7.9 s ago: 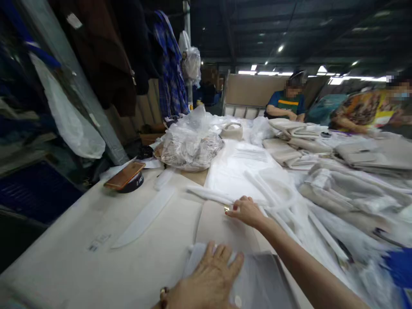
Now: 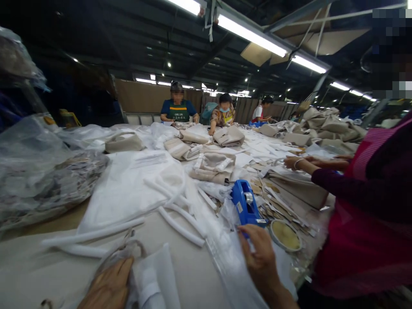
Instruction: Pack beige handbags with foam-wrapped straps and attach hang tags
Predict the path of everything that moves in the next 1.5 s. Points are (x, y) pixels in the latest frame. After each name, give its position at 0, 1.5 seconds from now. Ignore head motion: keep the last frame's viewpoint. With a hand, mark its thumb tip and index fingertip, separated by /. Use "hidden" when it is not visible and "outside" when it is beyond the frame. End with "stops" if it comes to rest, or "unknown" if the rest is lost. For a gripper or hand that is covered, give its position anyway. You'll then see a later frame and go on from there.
beige handbag with wrapped straps: (132, 288) (123, 301)
right hand: (243, 238)/(239, 232) (205, 215)/(205, 218)

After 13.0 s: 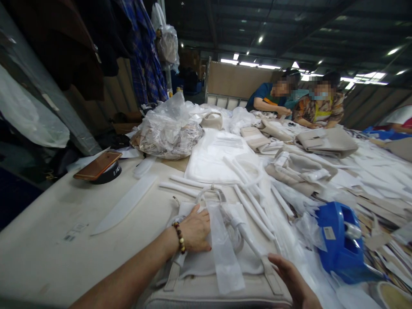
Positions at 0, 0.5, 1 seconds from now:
left hand: (215, 250)/(222, 232) (211, 244)/(216, 231) (192, 306)/(202, 258)

